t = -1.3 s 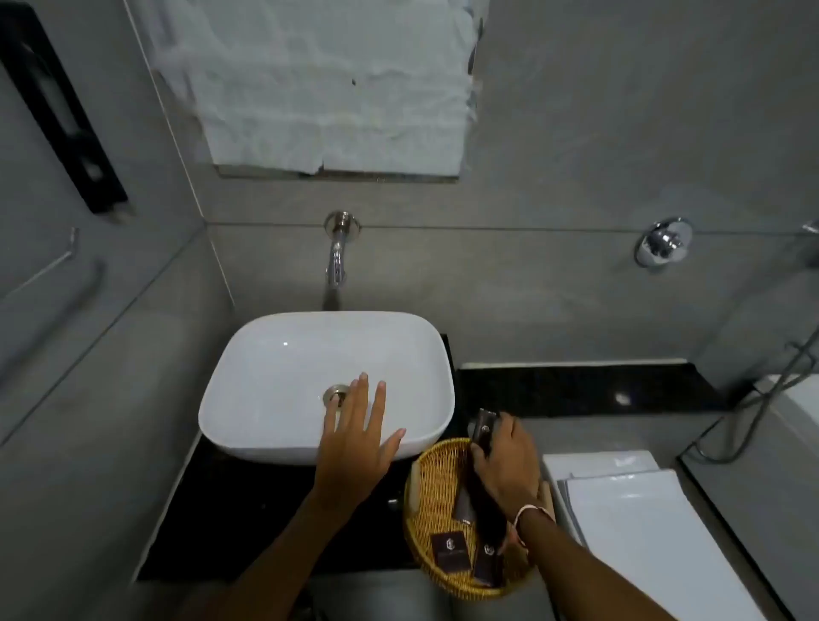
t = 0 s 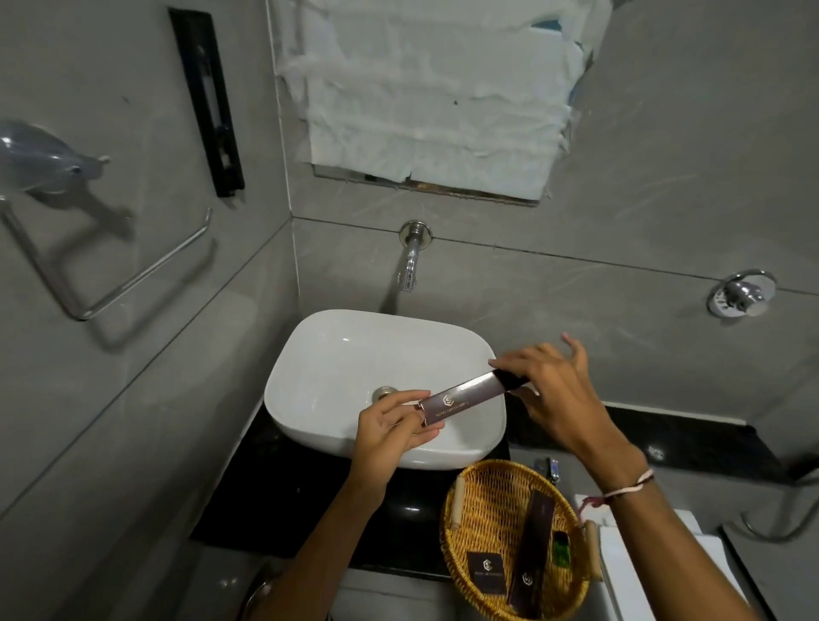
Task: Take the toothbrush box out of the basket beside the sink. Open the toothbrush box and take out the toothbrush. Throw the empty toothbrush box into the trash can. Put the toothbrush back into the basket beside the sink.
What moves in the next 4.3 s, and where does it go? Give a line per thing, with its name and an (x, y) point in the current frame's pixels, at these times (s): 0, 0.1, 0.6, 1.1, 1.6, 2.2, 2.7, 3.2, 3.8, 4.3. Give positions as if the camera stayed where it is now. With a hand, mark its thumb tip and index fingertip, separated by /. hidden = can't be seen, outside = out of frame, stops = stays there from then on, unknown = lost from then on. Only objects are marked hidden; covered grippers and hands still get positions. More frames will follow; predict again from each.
long dark brown toothbrush box: (468, 394) (463, 386) (466, 354) (425, 414) outside outside hidden hidden hidden hidden
white toothbrush: hidden hidden hidden (254, 513) outside outside outside (450, 499) (522, 497) (518, 498)
small blue and white toothpaste tube: hidden hidden (398, 434) (230, 518) outside outside (164, 615) (360, 499) (498, 494) (507, 497)
left hand: (420, 414)/(428, 397) (414, 410)/(424, 396) (396, 420)/(408, 413) (231, 532)/(232, 513) outside outside (170, 620)/outside (339, 493)/(338, 480) (487, 503)/(485, 497) (498, 496)/(506, 506)
right hand: (518, 390)/(494, 361) (517, 376)/(486, 351) (516, 353)/(469, 332) (443, 460)/(445, 423) outside outside outside (453, 534)/(448, 544) (517, 520)/(520, 530) (513, 508)/(521, 508)

